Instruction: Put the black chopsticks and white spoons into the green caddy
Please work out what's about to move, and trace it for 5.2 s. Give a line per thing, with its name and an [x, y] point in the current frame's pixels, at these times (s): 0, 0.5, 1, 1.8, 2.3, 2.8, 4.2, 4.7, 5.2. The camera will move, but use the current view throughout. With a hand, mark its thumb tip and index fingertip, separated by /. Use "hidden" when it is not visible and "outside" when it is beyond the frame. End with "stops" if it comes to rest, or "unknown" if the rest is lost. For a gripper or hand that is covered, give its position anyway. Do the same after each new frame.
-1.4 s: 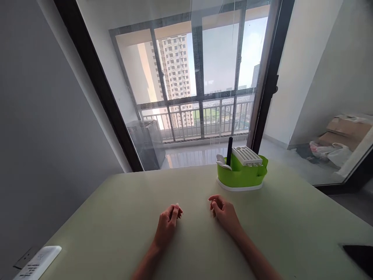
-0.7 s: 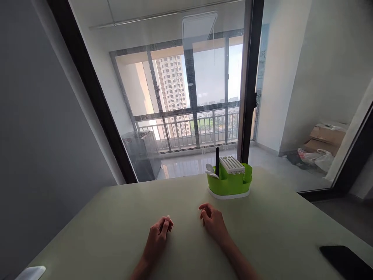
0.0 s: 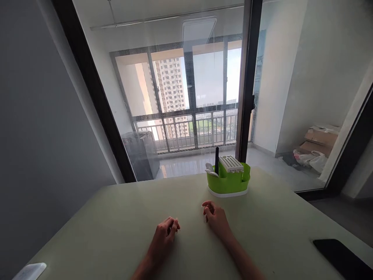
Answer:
green utensil caddy: [228, 178] [228, 178] [228, 178] [228, 178] [228, 178] [228, 178] [225, 183] [223, 184] [208, 188]
bunch of black chopsticks: [217, 160] [217, 160] [217, 160] [217, 160] [217, 160] [217, 160] [214, 166] [213, 167] [198, 170]
bunch of white spoons: [210, 170] [210, 170] [210, 170] [210, 170] [210, 170] [210, 170] [205, 173] [202, 174] [188, 178]
left hand: [178, 220]/[179, 232] [178, 223]/[179, 235] [180, 224]/[181, 236] [181, 230]/[182, 241] stops
right hand: [206, 207]/[202, 207] [207, 208]/[204, 208] [207, 208]/[204, 208] [214, 204]/[212, 203] [223, 202]/[224, 197] [233, 201]/[232, 198] [231, 201]/[230, 199] [228, 201]/[227, 198] [218, 207]/[215, 204]

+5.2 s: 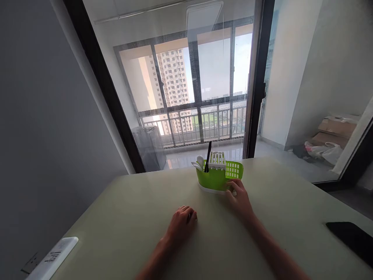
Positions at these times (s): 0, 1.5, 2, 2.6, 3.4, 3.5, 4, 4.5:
green utensil caddy: [218, 174] [200, 190] stops
bunch of black chopsticks: [208, 157] [186, 174] [187, 174] [187, 174] [186, 173] [185, 173] [157, 164] [116, 242]
bunch of white spoons: [199, 164] [177, 183] stops
left hand: [195, 212]/[196, 221] [194, 216]/[193, 224] [195, 218]/[194, 226] [188, 205]/[184, 216] [191, 158]/[190, 162] [189, 155]/[188, 160] [143, 143]/[144, 145] [137, 199]/[137, 204]
right hand: [228, 191]/[225, 189] [215, 197]/[215, 198] [214, 201]/[213, 201] [201, 217]/[205, 223] [201, 219]/[200, 223] [201, 219]/[199, 223] [200, 220]/[200, 224] [201, 222]/[199, 225]

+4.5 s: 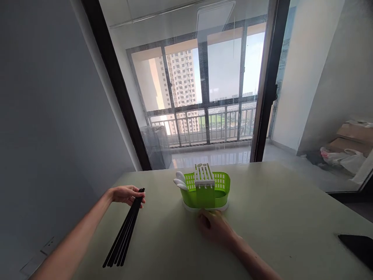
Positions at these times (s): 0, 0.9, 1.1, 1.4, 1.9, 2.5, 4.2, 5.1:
bunch of black chopsticks: [125, 229] [117, 240] stops
bunch of white spoons: [181, 181] [181, 181] [181, 181] [181, 181] [181, 181] [182, 183] [182, 177] [157, 182]
left hand: [144, 194]/[143, 198] [139, 203]/[132, 211] [143, 195]/[128, 206] [150, 169]/[141, 178] [185, 188]/[188, 165] [189, 206]/[195, 188] [184, 188]/[188, 188] [160, 188]/[155, 188]

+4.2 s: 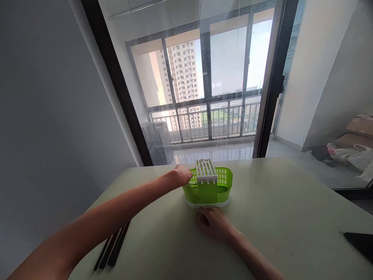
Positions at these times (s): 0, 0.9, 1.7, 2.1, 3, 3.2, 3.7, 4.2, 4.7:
green utensil caddy: [207, 185] [207, 185] [207, 185] [207, 185] [207, 185] [207, 185] [207, 185] [207, 183] [162, 175]
bunch of white spoons: [181, 173] [153, 177] [144, 219] [148, 222] [149, 227] [148, 222] stops
left hand: [184, 183]/[187, 183] [158, 184]/[153, 183] [136, 229]/[137, 219] [143, 226]/[146, 216] [155, 229]/[162, 217] unknown

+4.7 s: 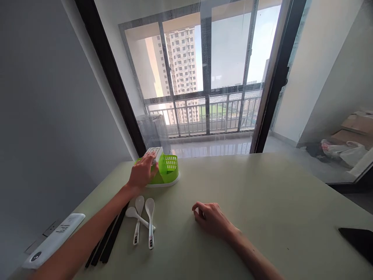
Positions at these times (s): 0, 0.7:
green utensil caddy: [157, 170] [141, 168]
left hand: [157, 164]/[158, 157] [202, 193]/[204, 189]

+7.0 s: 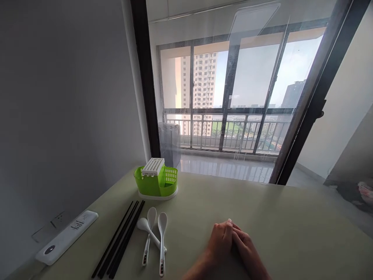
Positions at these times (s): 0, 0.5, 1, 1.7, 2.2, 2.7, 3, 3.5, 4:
bunch of black chopsticks: [121, 238] [121, 238] [121, 238] [121, 238] [121, 238] [121, 238] [128, 233] [124, 231] [124, 232]
right hand: [228, 229]/[221, 237] [229, 229]/[225, 243] [230, 229]/[225, 244] [221, 235]/[235, 248] stops

